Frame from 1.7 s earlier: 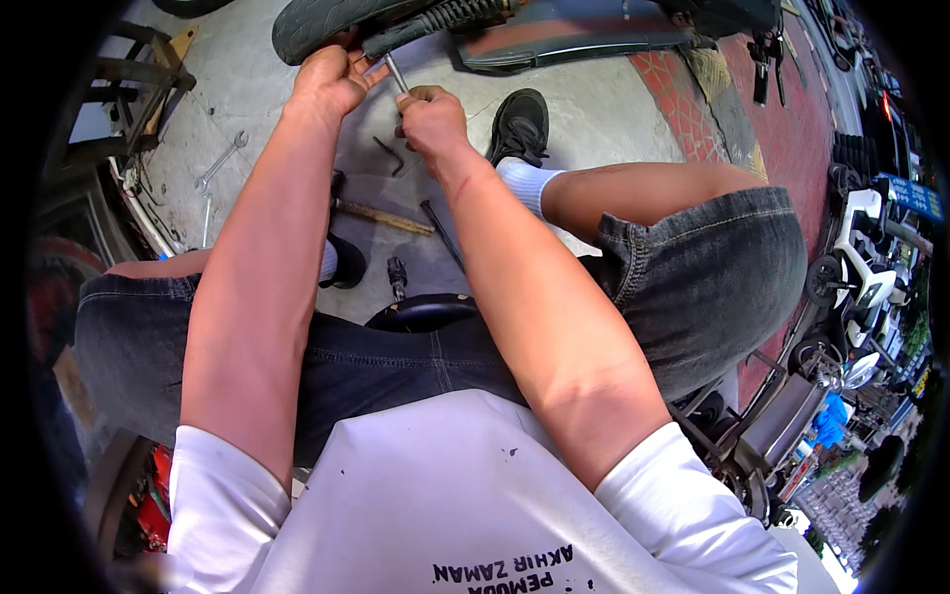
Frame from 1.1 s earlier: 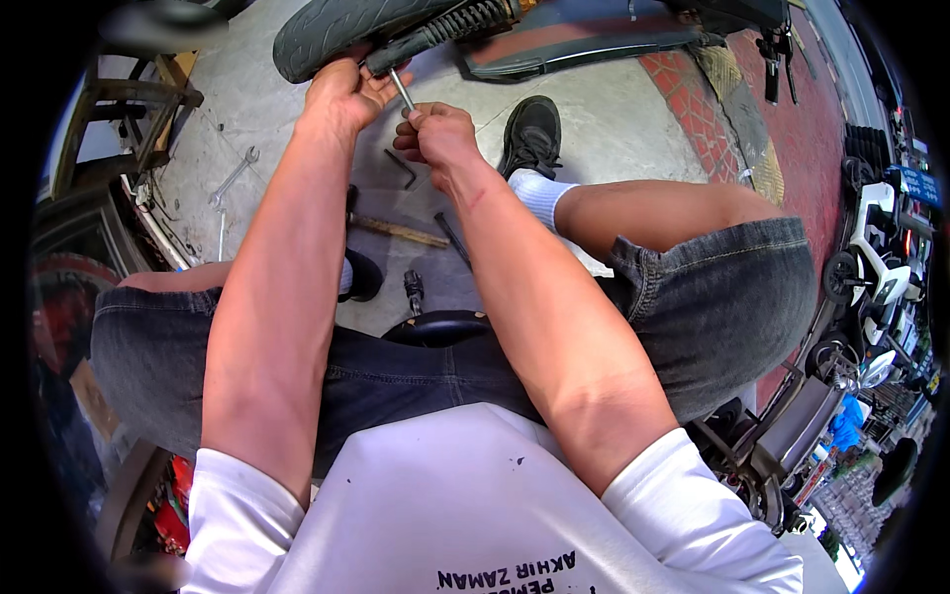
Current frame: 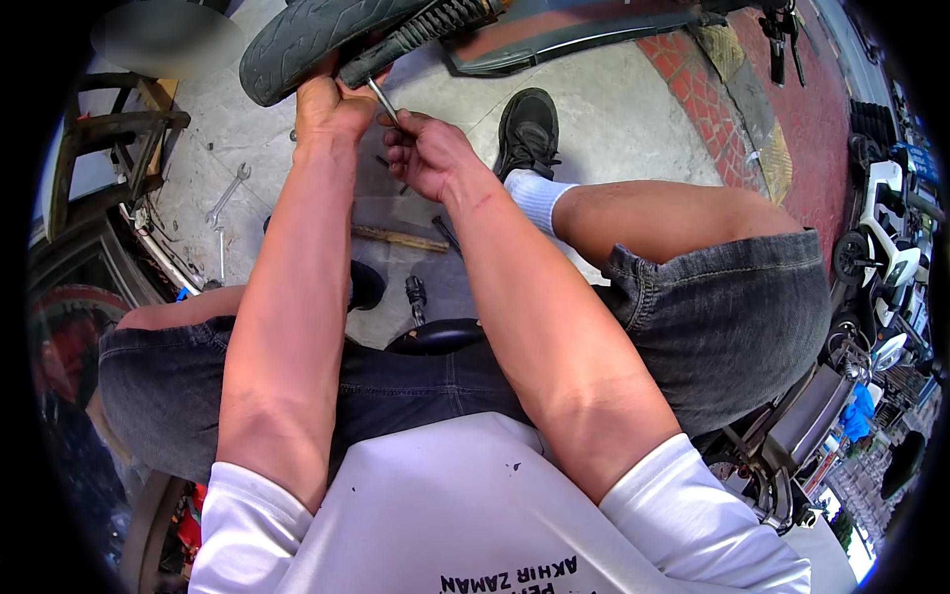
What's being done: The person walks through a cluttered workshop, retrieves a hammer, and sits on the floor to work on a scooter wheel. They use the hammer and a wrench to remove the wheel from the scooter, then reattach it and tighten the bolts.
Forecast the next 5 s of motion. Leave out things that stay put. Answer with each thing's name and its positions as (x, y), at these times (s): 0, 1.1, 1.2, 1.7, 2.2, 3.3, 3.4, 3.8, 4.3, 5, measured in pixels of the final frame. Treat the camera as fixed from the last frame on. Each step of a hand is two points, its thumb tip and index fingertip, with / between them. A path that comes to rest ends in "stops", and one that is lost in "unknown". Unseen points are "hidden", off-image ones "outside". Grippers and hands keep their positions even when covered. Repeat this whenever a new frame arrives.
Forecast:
scooter wheel with black tire and brake disc: (309, 42) (359, 46) (359, 47) (356, 47) (356, 46) (343, 50) (343, 50) (343, 50) (343, 50) (348, 45)
small metal axle spacer: hidden hidden hidden hidden hidden hidden hidden hidden (320, 85) (321, 31)
left hand: (327, 33)/(342, 21) (301, 38)/(314, 42) (303, 40)/(315, 46) (302, 41)/(313, 40) (308, 41)/(327, 36) (319, 86)/(323, 83) (339, 92)/(338, 85) (392, 83)/(385, 75) (349, 64)/(350, 68) (318, 35)/(321, 31)
right hand: (401, 114)/(381, 121) (418, 117)/(390, 127) (417, 114)/(392, 130) (401, 98)/(386, 116) (401, 93)/(392, 108) (428, 86)/(417, 93) (426, 85)/(413, 93) (443, 93)/(426, 98) (442, 90)/(425, 96) (408, 88)/(399, 89)

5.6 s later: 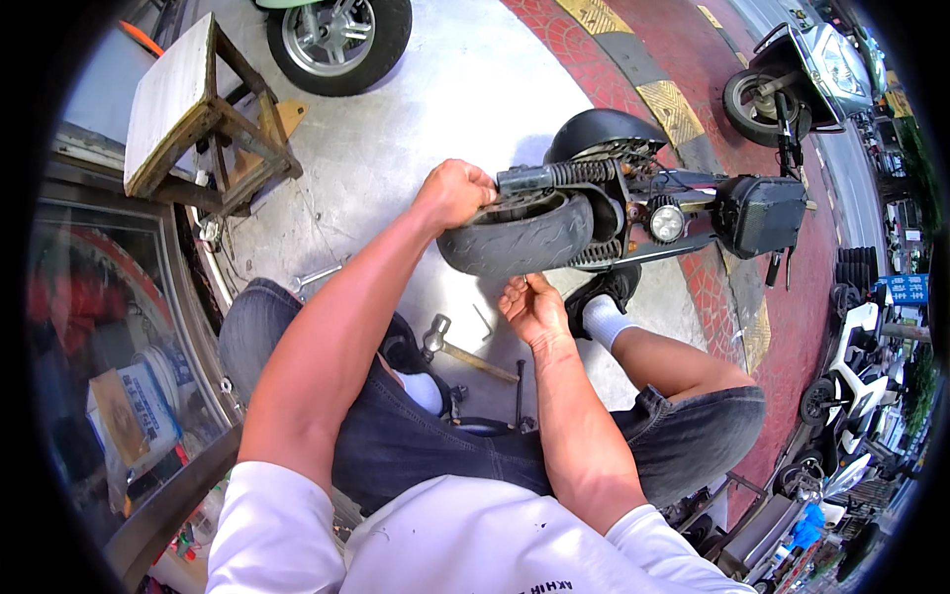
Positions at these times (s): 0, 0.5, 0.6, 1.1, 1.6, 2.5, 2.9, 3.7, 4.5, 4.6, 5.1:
left hand: (488, 197)/(490, 192) (492, 190)/(494, 188) (491, 189)/(493, 187) (494, 187)/(498, 182) (497, 192)/(503, 186) (497, 193)/(498, 189) (498, 192)/(498, 190) (496, 198)/(501, 197) (496, 170)/(502, 198) stops

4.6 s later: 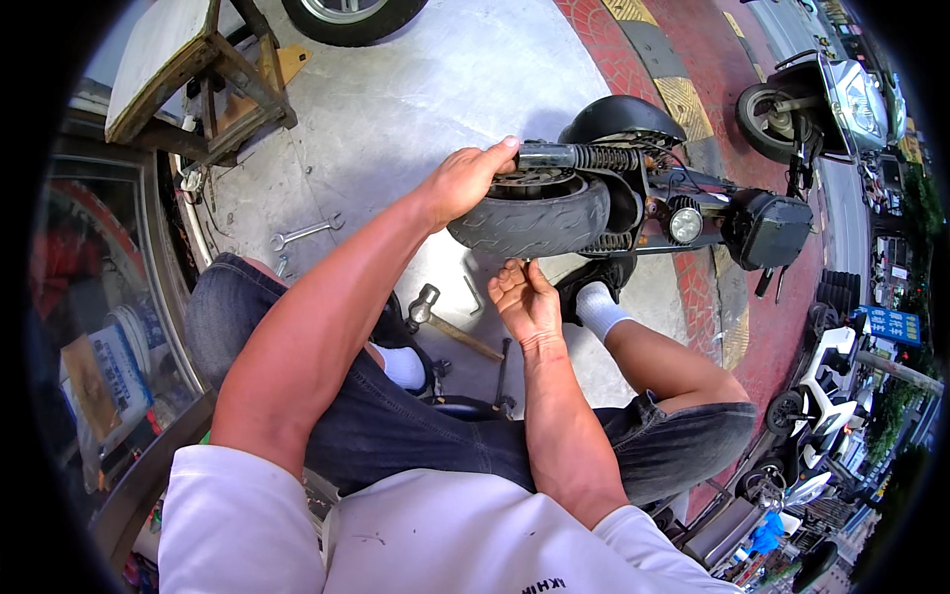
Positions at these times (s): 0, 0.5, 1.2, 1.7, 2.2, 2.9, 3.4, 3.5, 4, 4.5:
scooter wheel with black tire and brake disc: (530, 212) (534, 213) (537, 214) (528, 205) (531, 205) (529, 196) (536, 197) (535, 200) (543, 221) (541, 236)
long steel axle bolt: (525, 264) (529, 262) (531, 265) (528, 253) (531, 244) (527, 237) (532, 240) (532, 241) hidden hidden
left hand: (520, 139)/(515, 170) (523, 146)/(506, 182) (502, 138)/(491, 166) (475, 170)/(483, 196) (480, 170)/(483, 195) (476, 162)/(479, 188) (494, 136)/(492, 142) (526, 119)/(524, 130) (562, 129)/(547, 142) (521, 132)/(550, 169)
right hand: (537, 257)/(522, 261) (536, 254)/(523, 264) (533, 246)/(522, 266) (542, 250)/(521, 253) (542, 243)/(522, 255) (537, 238)/(521, 256) (550, 239)/(517, 240) (561, 244)/(518, 238) (542, 249)/(520, 246) (544, 266)/(532, 256)

